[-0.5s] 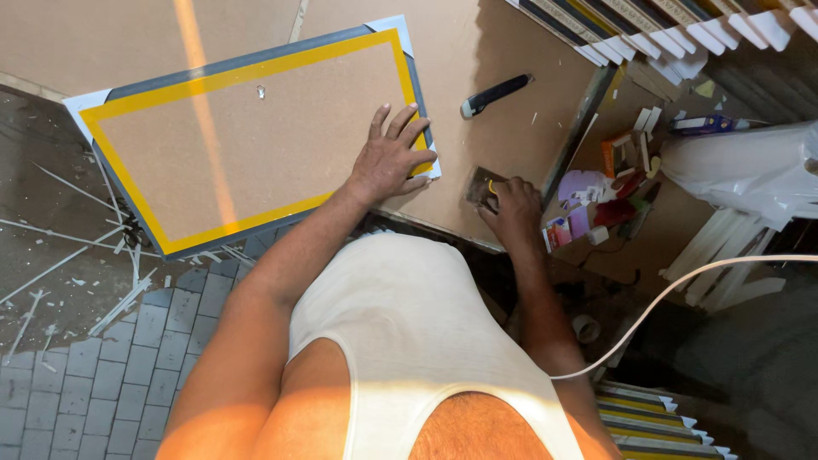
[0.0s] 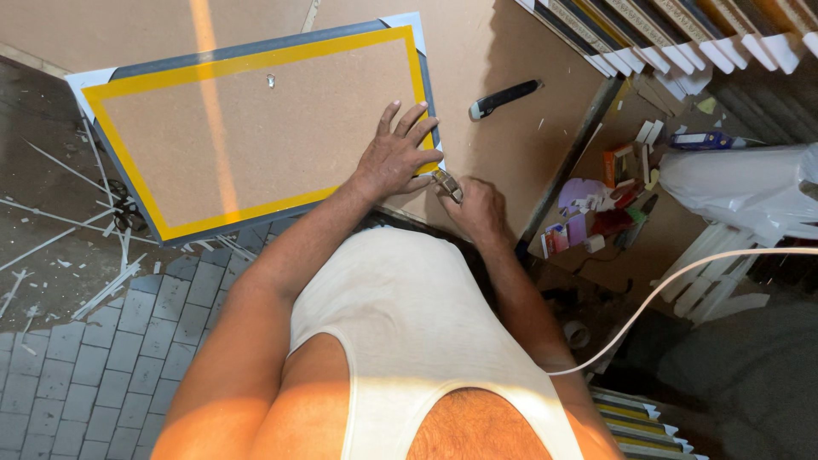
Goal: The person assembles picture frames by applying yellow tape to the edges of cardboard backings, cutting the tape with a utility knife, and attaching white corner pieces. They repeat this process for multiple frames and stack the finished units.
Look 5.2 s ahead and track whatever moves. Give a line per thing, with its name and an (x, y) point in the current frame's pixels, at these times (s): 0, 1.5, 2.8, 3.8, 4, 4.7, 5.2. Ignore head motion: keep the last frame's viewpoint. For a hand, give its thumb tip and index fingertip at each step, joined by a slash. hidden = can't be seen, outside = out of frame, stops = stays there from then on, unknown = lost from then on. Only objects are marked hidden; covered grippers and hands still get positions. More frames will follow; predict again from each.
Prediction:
picture frame with yellow-taped cardboard backing: (262, 132) (300, 216) (537, 309) (405, 434) (365, 321) (287, 105) (281, 94)
metal staple gun with yellow trim: (450, 187) (518, 187) (518, 187) (518, 187) (518, 187) (482, 179) (481, 166)
white corner piece: hidden hidden (644, 118) (512, 420) (471, 398) (427, 172) (426, 177)
left hand: (430, 182)/(435, 159) (335, 243)/(324, 211) (674, 198)/outside (459, 440)/(523, 451) (344, 422)/(366, 366) (402, 213)/(416, 164) (426, 192)/(425, 168)
right hand: (437, 189)/(455, 191) (579, 174)/(599, 169) (590, 126)/(658, 94) (508, 443)/(551, 397) (469, 389)/(502, 384) (429, 192)/(422, 185) (470, 195)/(488, 173)

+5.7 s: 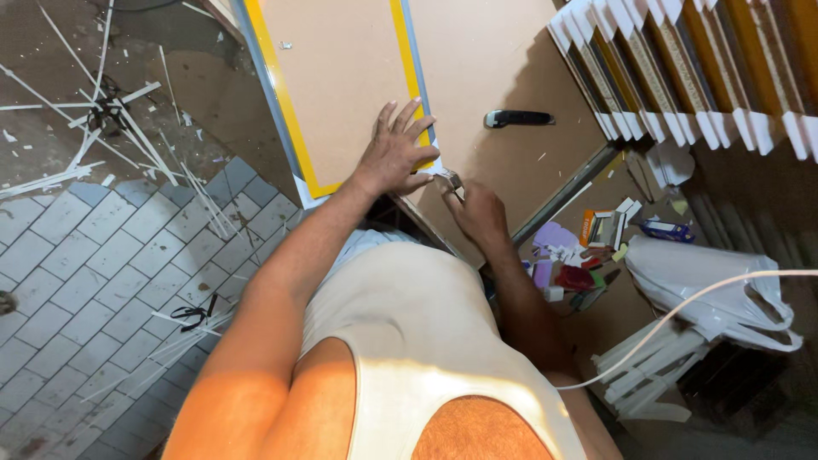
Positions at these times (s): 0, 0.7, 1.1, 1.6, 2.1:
picture frame with yellow-taped cardboard backing: (339, 83) (330, 41) (340, 51) outside hidden
metal staple gun with yellow trim: (454, 187) (475, 187) (500, 195) (519, 191) (550, 184)
white corner piece: (435, 166) (432, 163) (454, 173) (621, 290) outside
left hand: (429, 180)/(432, 159) (384, 139)/(352, 98) (317, 133)/(318, 119) (351, 113)/(378, 35) outside
right hand: (443, 189)/(459, 192) (455, 196)/(482, 192) (513, 172)/(497, 161) (641, 210)/(756, 105) unknown

